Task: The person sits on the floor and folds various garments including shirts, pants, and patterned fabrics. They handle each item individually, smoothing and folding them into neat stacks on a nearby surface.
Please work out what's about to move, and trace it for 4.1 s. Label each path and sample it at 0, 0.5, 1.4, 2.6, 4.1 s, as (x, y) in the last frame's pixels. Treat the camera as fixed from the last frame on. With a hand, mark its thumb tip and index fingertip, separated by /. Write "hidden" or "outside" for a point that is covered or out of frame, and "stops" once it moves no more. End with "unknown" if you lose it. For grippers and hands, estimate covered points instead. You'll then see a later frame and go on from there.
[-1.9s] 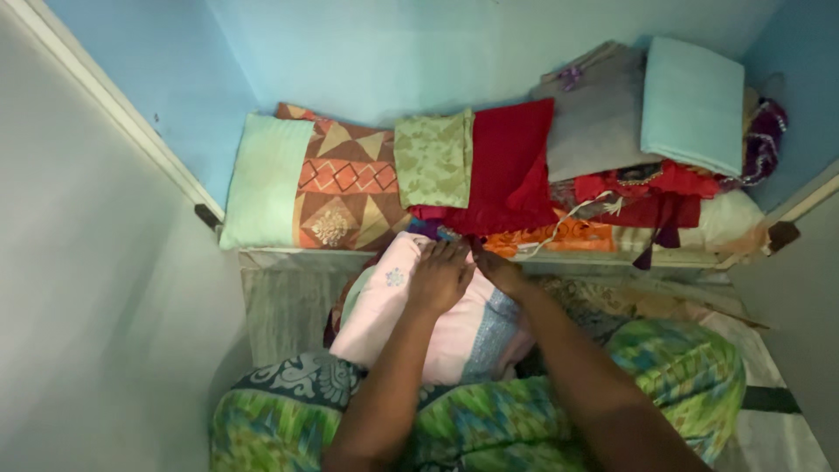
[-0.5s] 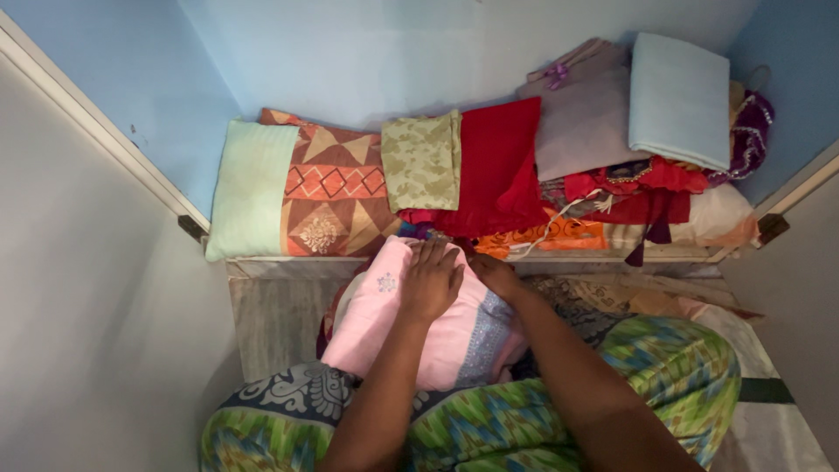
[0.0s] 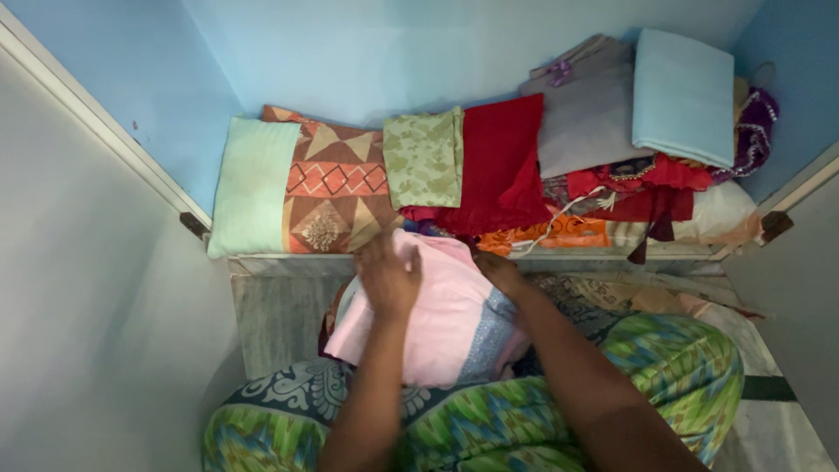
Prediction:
pink cloth with blue border: (433, 312) (438, 300) (372, 152) (357, 180) (357, 180)
magenta garment with strap: hidden (397, 242) (397, 242) (397, 242) (477, 322)
left hand: (417, 247)/(391, 231) (435, 271)/(417, 264) (333, 158)/(316, 141) (370, 238)/(378, 241) (451, 380)/(460, 365)
right hand: (477, 257)/(475, 255) (464, 274)/(465, 195) (415, 94)/(430, 77) (435, 255)/(432, 243) (488, 321)/(479, 267)

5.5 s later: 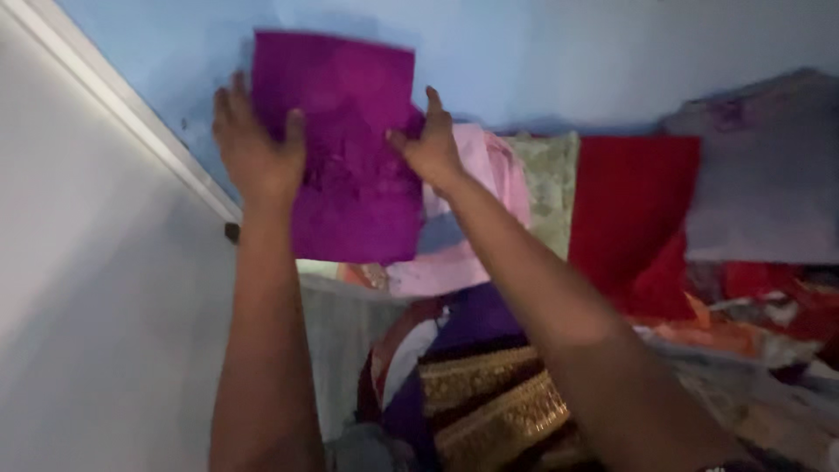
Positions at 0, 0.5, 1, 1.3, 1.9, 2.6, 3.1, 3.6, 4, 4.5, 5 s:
magenta garment with strap: (341, 147) (332, 170) stops
maroon cloth with gold trim: (496, 406) (496, 406) (496, 406) (500, 425) (495, 422) (523, 395) (536, 408) (575, 440) (573, 421) (565, 399) (563, 397)
left hand: (296, 111)/(232, 71) (358, 191)/(330, 166) (377, 262)/(345, 235) (460, 315)/(433, 284) (468, 368)/(434, 324) (475, 409)/(471, 311) (494, 403)/(489, 316) (511, 427)/(523, 353) (487, 372)/(488, 320) (468, 340)/(457, 323) (439, 332)/(482, 316)
right hand: (388, 133)/(429, 83) (367, 212)/(366, 184) (437, 300)/(427, 279) (514, 337)/(516, 301) outside/(457, 364) (492, 393)/(504, 313) (540, 364)/(574, 273) (589, 325)/(563, 318) (595, 334)/(580, 307) (576, 345)/(567, 321) (566, 337)/(560, 311)

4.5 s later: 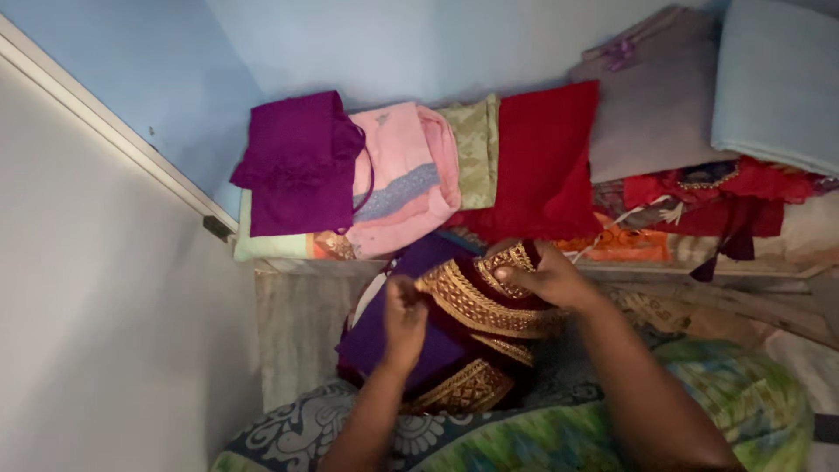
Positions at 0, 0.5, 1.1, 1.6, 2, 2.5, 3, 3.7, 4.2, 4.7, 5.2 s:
maroon cloth with gold trim: (482, 304) (471, 295) (460, 309) (449, 307) (513, 274) (456, 280) (439, 272) (451, 267) (453, 287) (411, 250) (290, 144)
left hand: (426, 299)/(416, 288) (396, 291)/(433, 275) (445, 309)/(447, 286) (458, 319)/(409, 281) (514, 352)/(475, 278) (467, 292)/(430, 256) (445, 301)/(426, 264) (457, 323)/(456, 292) (429, 295)/(442, 276) (380, 246)/(404, 225) (211, 148)/(265, 87)
right hand: (495, 273)/(489, 258) (485, 266)/(480, 250) (476, 290)/(470, 262) (471, 343)/(463, 274) (531, 257)/(573, 215) (498, 241)/(472, 255) (482, 280)/(465, 272) (497, 262)/(502, 213) (483, 255)/(463, 230) (467, 295)/(461, 296) (486, 375)/(476, 364)

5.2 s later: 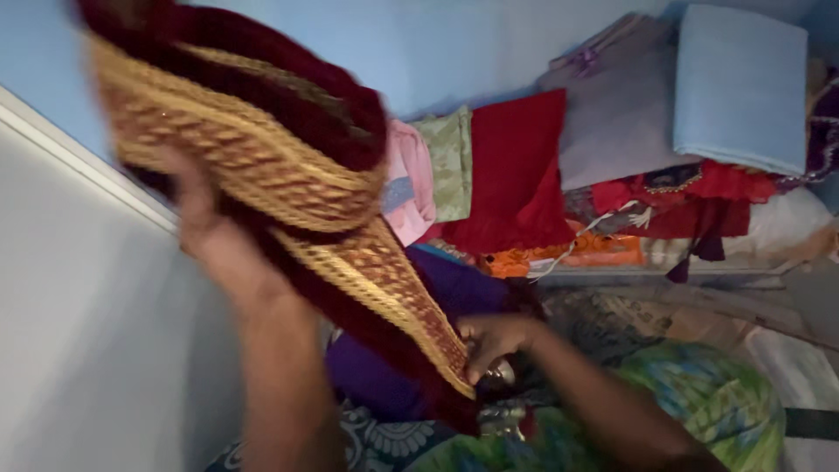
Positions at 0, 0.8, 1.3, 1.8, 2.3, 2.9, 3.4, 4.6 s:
maroon cloth with gold trim: (269, 164) (303, 246) (445, 290) (445, 291) (476, 296) (417, 155) (421, 173) (445, 165)
left hand: (180, 168)/(232, 112) (320, 253)/(280, 245) (453, 320)/(462, 281) (415, 335)/(409, 261) (454, 318)/(466, 264) (432, 177)/(407, 141) (448, 222)/(439, 192) (413, 299)/(374, 284)
right hand: (477, 379)/(469, 369) (453, 316)/(457, 267) (516, 292)/(507, 263) (484, 291)/(483, 252) (499, 315)/(480, 256) (426, 145)/(440, 107) (446, 200)/(453, 180) (463, 319)/(466, 280)

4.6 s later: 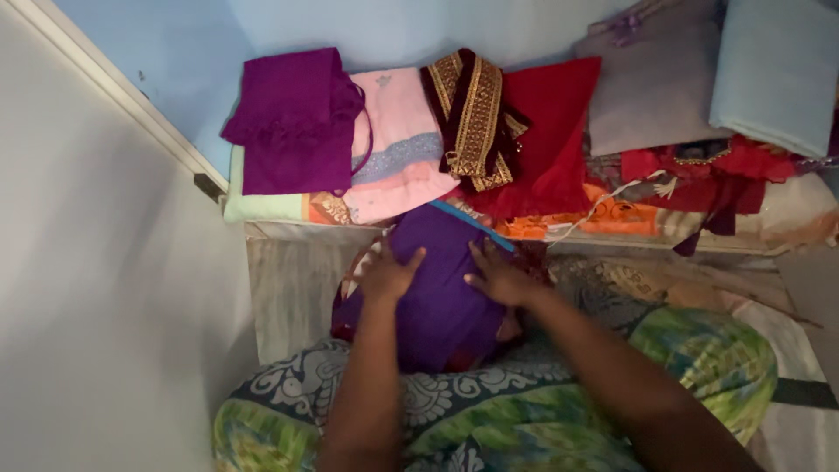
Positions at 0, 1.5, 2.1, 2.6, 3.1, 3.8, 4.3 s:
violet folded cloth: (439, 288) (441, 285) (438, 289) (432, 289) (499, 198) (528, 133) (533, 130)
left hand: (420, 254)/(381, 237) (429, 264)/(410, 240) (412, 285)/(393, 228) (382, 293)/(373, 254) (458, 166)/(451, 149) (532, 154)/(520, 127) (497, 225)/(508, 198)
right hand: (467, 279)/(473, 242) (457, 232)/(469, 210) (454, 276)/(455, 259) (533, 204)/(481, 193) (559, 200)/(556, 165) (537, 154)/(550, 135) (536, 171)/(554, 142)

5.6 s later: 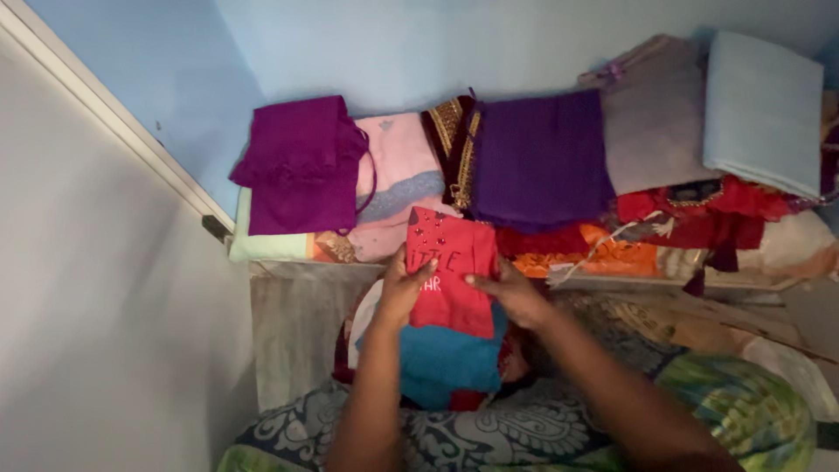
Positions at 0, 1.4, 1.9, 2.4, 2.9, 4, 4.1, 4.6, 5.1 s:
small red shirt with lettering: (450, 271) (390, 162) (390, 162) (390, 162) (390, 162) (390, 162) (390, 162) (390, 162) hidden
bright blue garment with strings: (443, 351) (443, 351) (443, 351) (441, 329) (439, 320) (255, 211) (271, 209) (402, 179) (380, 140)
left hand: (437, 258)/(431, 237) (416, 253)/(397, 228) (399, 302)/(385, 280) (420, 307)/(395, 270) (448, 318)/(425, 271) (235, 255)/(221, 232) (255, 252)/(246, 234) (379, 237)/(379, 198) (398, 183)/(387, 166)
right hand: (468, 273)/(468, 244) (417, 264)/(413, 230) (441, 312)/(450, 277) (481, 285)/(489, 275) (468, 285)/(473, 291) (472, 292)/(462, 293) (477, 262)/(467, 266) (393, 277)/(423, 220) (392, 195)/(392, 168)

